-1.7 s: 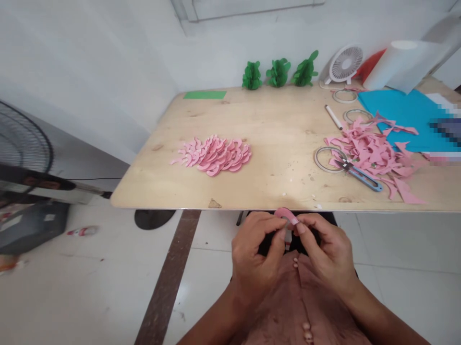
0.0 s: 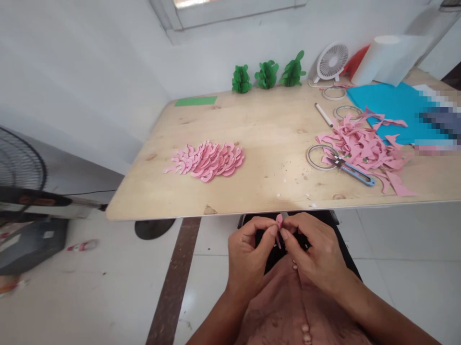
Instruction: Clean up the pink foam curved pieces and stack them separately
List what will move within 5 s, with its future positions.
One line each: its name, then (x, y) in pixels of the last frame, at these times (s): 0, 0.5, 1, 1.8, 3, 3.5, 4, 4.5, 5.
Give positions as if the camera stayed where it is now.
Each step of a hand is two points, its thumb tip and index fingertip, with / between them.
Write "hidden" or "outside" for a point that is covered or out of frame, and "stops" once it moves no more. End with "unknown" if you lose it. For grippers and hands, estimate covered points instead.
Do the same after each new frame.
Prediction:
pink curved foam piece: (279, 223) (277, 221) (274, 228) (278, 259) (280, 262) (281, 267) (284, 258) (285, 240) (283, 237)
left hand: (277, 228)/(281, 231) (277, 229)/(281, 230) (271, 226)/(267, 212) (286, 231)/(280, 236) (291, 236)/(287, 242) (293, 237)/(290, 242) (293, 231)/(288, 238) (291, 231)/(288, 226) (289, 228)/(284, 232)
right hand: (286, 230)/(281, 232) (288, 229)/(280, 233) (288, 229)/(283, 237) (285, 232)/(279, 229) (291, 232)/(285, 229) (290, 232)/(289, 234) (294, 218)/(290, 226) (294, 219)/(299, 233) (296, 218)/(296, 230)

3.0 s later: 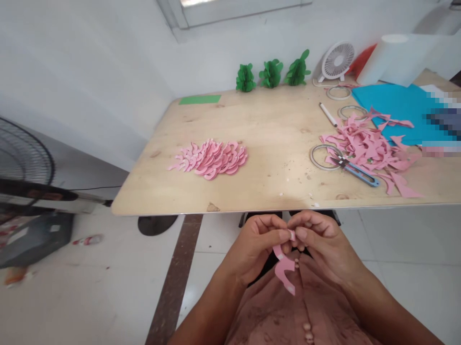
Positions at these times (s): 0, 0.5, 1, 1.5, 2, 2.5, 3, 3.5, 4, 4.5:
pink curved foam piece: (283, 260) (284, 264) (287, 256) (287, 238) (285, 235) (283, 236) (286, 229) (289, 231) (292, 230) (295, 224)
left hand: (294, 234)/(290, 240) (297, 235)/(292, 240) (296, 230)/(291, 237) (294, 230)/(290, 224) (292, 227)/(287, 230) (289, 221)/(286, 229) (290, 229)/(289, 235) (292, 237)/(291, 242) (285, 229)/(288, 236) (282, 227)/(283, 228)
right hand: (294, 230)/(288, 227) (294, 230)/(292, 232) (297, 217)/(293, 224) (297, 218)/(302, 232) (299, 217)/(298, 228) (304, 216)/(298, 231) (296, 220)/(297, 230) (293, 221)/(293, 232) (298, 217)/(298, 228) (299, 218)/(300, 226)

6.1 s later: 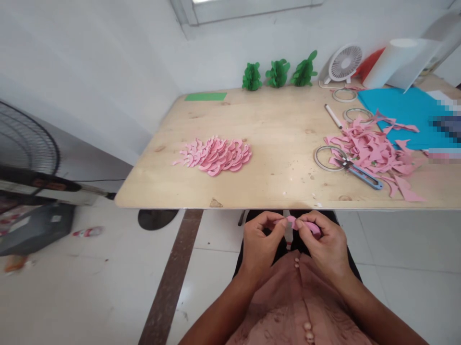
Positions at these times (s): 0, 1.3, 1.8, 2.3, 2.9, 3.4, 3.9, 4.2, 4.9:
pink curved foam piece: (296, 223) (293, 218) (286, 216) (287, 219) (288, 208) (287, 204) (285, 200) (282, 196) (284, 192)
left hand: (288, 222)/(289, 224) (294, 225)/(291, 217) (285, 218)/(285, 221) (284, 215)/(283, 214) (286, 203)/(284, 203) (287, 190)/(284, 187) (286, 182)/(284, 185) (284, 180)/(282, 182) (250, 168)/(252, 163)
right hand: (299, 223)/(296, 228) (295, 219)/(292, 222) (299, 216)/(290, 214) (295, 219)/(285, 219) (291, 202)/(286, 208) (288, 193)/(283, 199) (284, 186)/(284, 197) (282, 184)/(279, 191) (283, 182)/(282, 190)

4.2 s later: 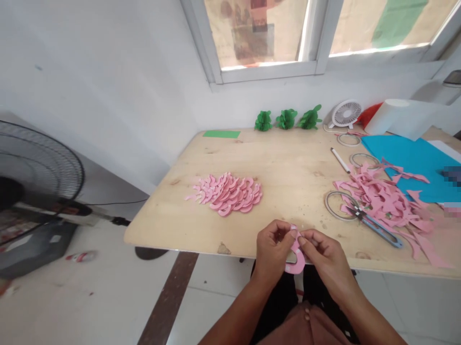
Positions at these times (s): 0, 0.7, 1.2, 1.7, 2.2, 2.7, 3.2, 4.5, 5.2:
pink curved foam piece: hidden hidden hidden hidden hidden hidden hidden (262, 222) (293, 244)
small bunch of pink curved foam pieces: hidden hidden (251, 192) (254, 193) (267, 213) (268, 212) (269, 214) (276, 210) (276, 210)
left hand: (297, 233)/(295, 233) (262, 214)/(264, 208) (246, 206)/(248, 210) (248, 203)/(250, 206) (259, 213)/(261, 210) (258, 210)/(262, 211) (260, 215)/(264, 213) (256, 215)/(261, 217) (289, 239)/(295, 238)

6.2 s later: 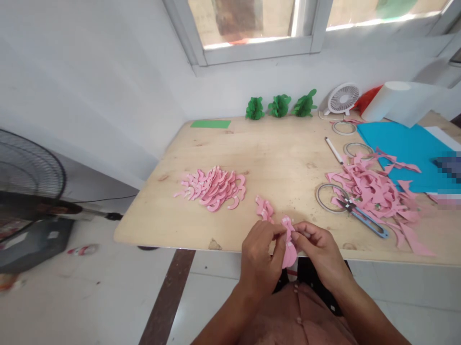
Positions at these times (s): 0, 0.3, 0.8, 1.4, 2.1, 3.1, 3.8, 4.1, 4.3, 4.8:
pink curved foam piece: (290, 242) (290, 243) (291, 244) (291, 248) (294, 249) (295, 251) (296, 251) (296, 250) (295, 251) (291, 245)
pink curved foam piece: (288, 241) (289, 242) (290, 243) (290, 247) (292, 248) (294, 250) (294, 250) (294, 249) (294, 250) (290, 244)
left hand: (282, 235)/(288, 236) (285, 234)/(290, 235) (287, 233)/(292, 233) (287, 236)/(293, 237) (288, 249)/(290, 237) (292, 253)/(291, 243) (292, 252)/(291, 240) (291, 250)/(289, 239) (291, 245)/(288, 249) (288, 241)/(286, 249)
right hand: (289, 232)/(287, 238) (288, 232)/(284, 238) (290, 236)/(283, 235) (291, 237)/(287, 242) (294, 236)/(291, 240) stops

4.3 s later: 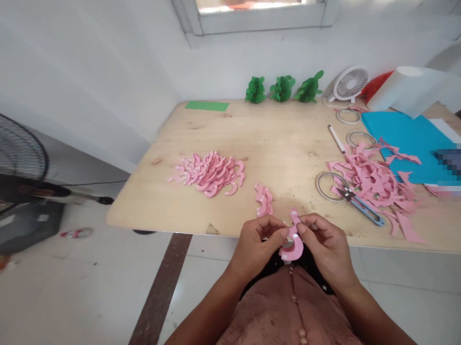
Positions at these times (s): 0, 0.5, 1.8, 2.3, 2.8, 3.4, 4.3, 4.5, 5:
pink curved foam piece: (295, 237) (291, 231) (289, 230) (288, 227) (289, 227) (289, 227) (287, 228) (288, 227) (293, 235)
pink curved foam piece: (293, 236) (290, 230) (288, 229) (287, 226) (288, 226) (289, 226) (286, 229) (287, 229) (292, 235)
left hand: (292, 231)/(288, 234) (289, 227)/(286, 235) (290, 229)/(286, 235) (286, 226)/(284, 230) (288, 228)/(286, 230) (290, 229)/(288, 233) (287, 231)/(287, 233) (284, 231)/(286, 233) (289, 240)/(293, 243)
right hand: (296, 226)/(292, 229) (294, 226)/(289, 230) (290, 232)/(289, 240) (300, 230)/(296, 228) (302, 228)/(297, 227) (303, 235)/(292, 221) (299, 243)/(287, 238) (300, 241)/(290, 237) (301, 228)/(294, 224)

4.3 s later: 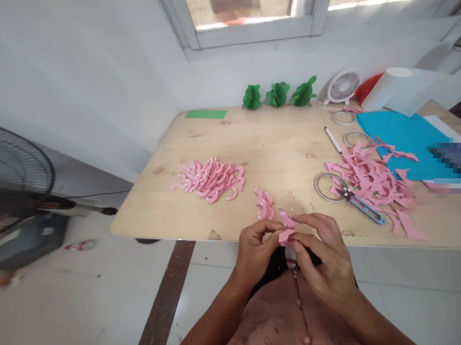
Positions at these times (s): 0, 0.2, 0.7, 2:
pink curved foam piece: (287, 229) (288, 228) (293, 236) (296, 248)
pink curved foam piece: (286, 231) (287, 231) (293, 236) (292, 245)
left hand: (287, 232)/(288, 235) (284, 233)/(287, 235) (290, 241)/(294, 244) (285, 253)/(298, 256)
right hand: (299, 243)/(287, 239) (301, 242)/(290, 238) (301, 229)/(294, 225) (299, 242)/(291, 240)

